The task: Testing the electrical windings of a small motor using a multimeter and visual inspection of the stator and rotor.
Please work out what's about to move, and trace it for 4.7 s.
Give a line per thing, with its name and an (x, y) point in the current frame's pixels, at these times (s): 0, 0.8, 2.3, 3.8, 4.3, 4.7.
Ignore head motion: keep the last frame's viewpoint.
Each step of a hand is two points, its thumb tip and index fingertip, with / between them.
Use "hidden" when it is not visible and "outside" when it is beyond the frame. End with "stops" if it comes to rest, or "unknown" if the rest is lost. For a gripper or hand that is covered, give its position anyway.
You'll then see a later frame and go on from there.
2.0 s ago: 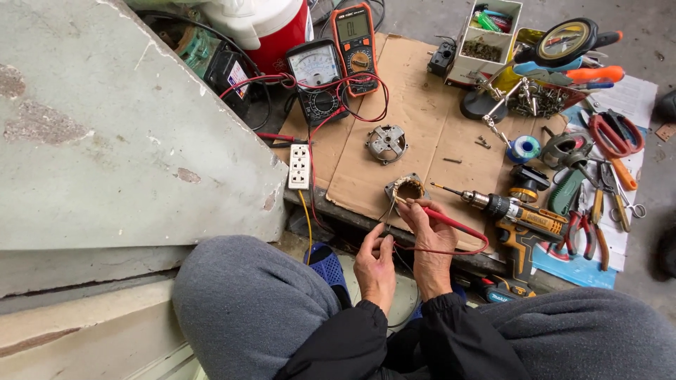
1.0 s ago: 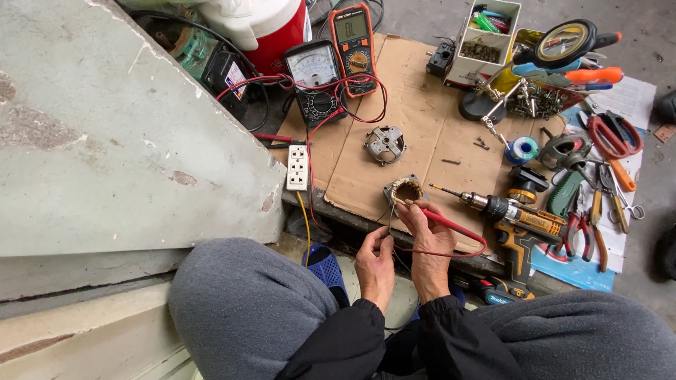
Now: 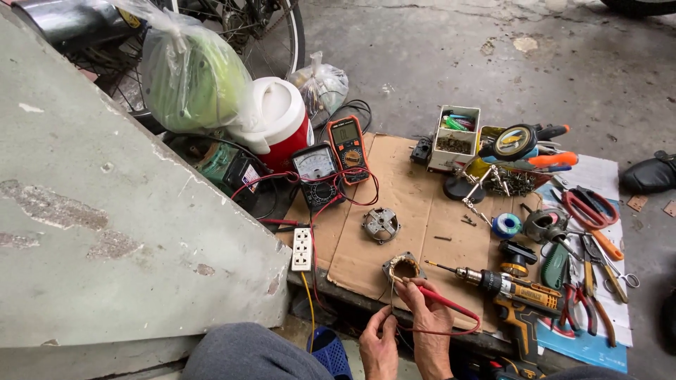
black multimeter test probe: (388, 318) (387, 314) (390, 322) (382, 316) (377, 306) (377, 306)
left hand: (392, 319)/(392, 310) (390, 318)/(391, 307) (389, 319)/(395, 311) (382, 318)/(374, 309) (379, 311)/(376, 299) (381, 311)/(378, 300)

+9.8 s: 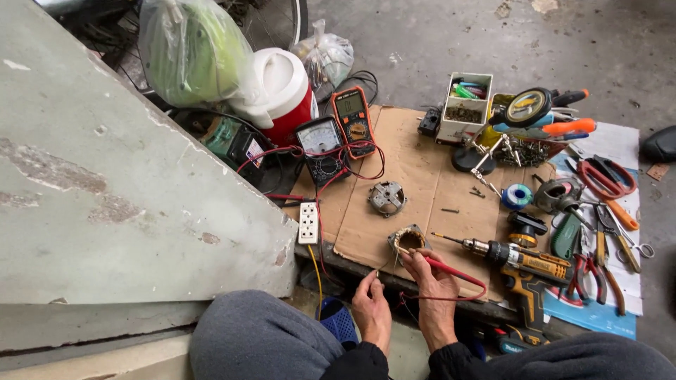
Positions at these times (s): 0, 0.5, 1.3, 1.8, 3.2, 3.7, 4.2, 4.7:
black multimeter test probe: (374, 283) (387, 274) (395, 255) (390, 255) stops
left hand: (375, 284)/(376, 274) (393, 274)/(388, 263) (401, 261)/(405, 246) (402, 253)/(402, 243) (402, 250)/(401, 244) (402, 249)/(402, 243) (402, 250)/(402, 243) (402, 254)/(396, 237)

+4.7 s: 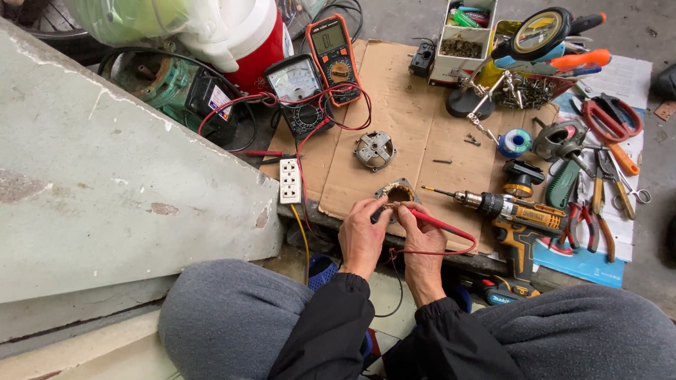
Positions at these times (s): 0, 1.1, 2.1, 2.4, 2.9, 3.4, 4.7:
black multimeter test probe: (378, 212) (376, 245) (377, 245) (375, 246) (374, 246) (376, 251) (366, 240)
left hand: (391, 213)/(385, 196) (383, 245)/(376, 238) (383, 245)/(378, 238) (378, 244)/(376, 237) (380, 245)/(380, 239) (379, 250)/(383, 245) (369, 238)/(368, 234)

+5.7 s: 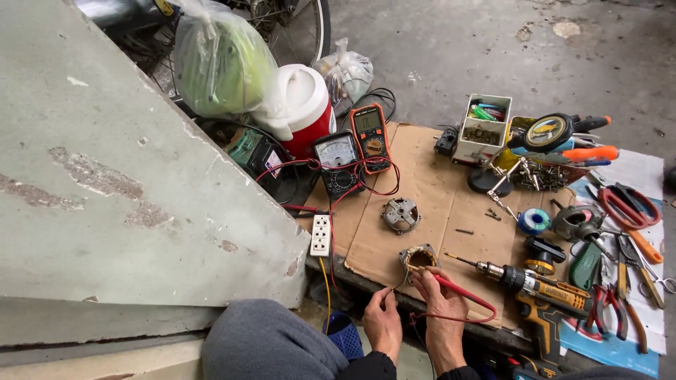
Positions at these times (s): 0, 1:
left hand: (391, 296)/(391, 291) (389, 288)/(382, 280)

